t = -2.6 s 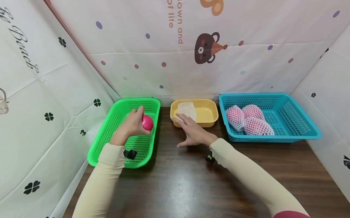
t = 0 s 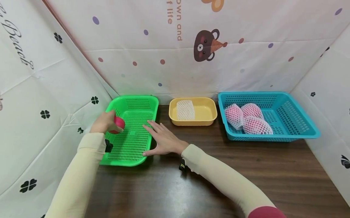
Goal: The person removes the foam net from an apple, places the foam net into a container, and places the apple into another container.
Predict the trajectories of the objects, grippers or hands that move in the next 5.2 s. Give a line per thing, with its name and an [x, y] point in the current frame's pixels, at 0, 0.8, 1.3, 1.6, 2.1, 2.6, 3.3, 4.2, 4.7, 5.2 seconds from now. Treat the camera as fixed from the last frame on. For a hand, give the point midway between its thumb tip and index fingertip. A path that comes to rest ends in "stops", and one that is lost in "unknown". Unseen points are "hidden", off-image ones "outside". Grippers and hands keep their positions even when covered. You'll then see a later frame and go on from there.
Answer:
red apple: [117, 125] [121, 130] [122, 131] [121, 131] [121, 130] [120, 131] [117, 131] stops
left hand: [118, 126] [120, 129] [121, 130] [122, 130] [121, 128] [122, 129] [130, 105] [163, 99] [176, 103] [187, 108]

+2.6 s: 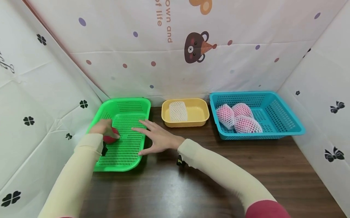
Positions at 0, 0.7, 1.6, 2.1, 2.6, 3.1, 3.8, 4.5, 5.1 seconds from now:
left hand: [114, 132] [121, 108] [155, 101] [168, 105] [179, 110] [195, 115] [211, 120] [220, 122] [222, 123]
right hand: [135, 142] [151, 113] [181, 94] [198, 94] [211, 96] [221, 97] [234, 100] [240, 102] [240, 105]

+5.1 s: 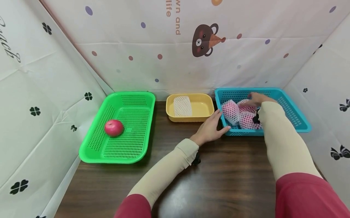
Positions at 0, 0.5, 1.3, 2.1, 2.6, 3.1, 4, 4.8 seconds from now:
red apple: [247, 107] [247, 107] [247, 108] [246, 107] [248, 104] [250, 98] [251, 91] [246, 90]
white foam net: [247, 106] [245, 105] [245, 106] [245, 106] [247, 103] [249, 98] [250, 91] [246, 90]
right hand: [247, 102] [249, 104] [249, 108] [249, 107] [250, 103] [253, 95] [252, 90] [248, 89]

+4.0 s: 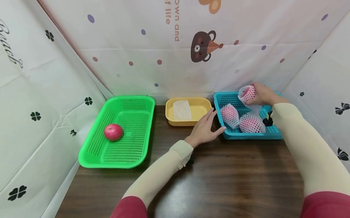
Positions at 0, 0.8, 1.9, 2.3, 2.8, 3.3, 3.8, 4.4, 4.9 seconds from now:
red apple: [248, 94] [244, 94] [230, 100] [222, 102] [213, 106] [205, 112] [197, 119] [190, 124] [184, 129]
white foam net: [247, 94] [243, 94] [229, 100] [221, 102] [213, 106] [205, 112] [197, 119] [189, 124] [183, 129]
right hand: [250, 94] [246, 93] [232, 99] [223, 102] [213, 106] [205, 111] [197, 119] [189, 124] [183, 129]

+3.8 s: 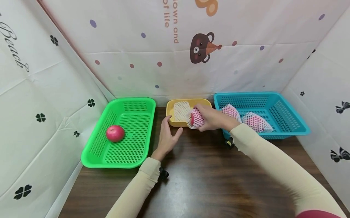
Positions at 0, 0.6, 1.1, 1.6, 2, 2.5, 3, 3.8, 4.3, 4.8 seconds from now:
red apple: [197, 119] [189, 125] [184, 129] [179, 132] [178, 135] [177, 136] [177, 135] [177, 134] stops
white foam net: [196, 119] [189, 125] [183, 129] [179, 132] [178, 135] [177, 136] [177, 135] [177, 134] [178, 132] [180, 132]
left hand: [177, 122] [174, 125] [171, 127] [169, 128] [168, 130] [167, 131] [167, 132] [167, 133] [168, 134] [171, 133]
right hand: [196, 119] [189, 124] [183, 129] [180, 133] [178, 135] [178, 136] [177, 136] [178, 135] [180, 133] [186, 132]

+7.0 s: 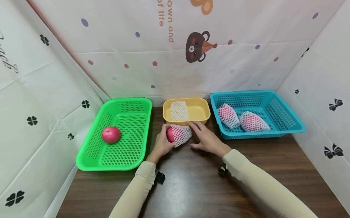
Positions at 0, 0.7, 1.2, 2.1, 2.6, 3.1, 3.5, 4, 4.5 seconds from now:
red apple: [174, 134] [172, 135] [170, 136] [167, 137] [165, 138] [164, 139] stops
white foam net: [182, 134] [179, 135] [178, 136] [175, 136] [175, 136] [175, 136] [175, 136] [175, 134] [176, 130]
left hand: [173, 135] [173, 136] [172, 136] [169, 138] [168, 138] [166, 138] [164, 140] stops
right hand: [190, 135] [185, 137] [183, 136] [184, 136] [185, 136] [185, 135] [185, 135] [185, 132] [186, 128]

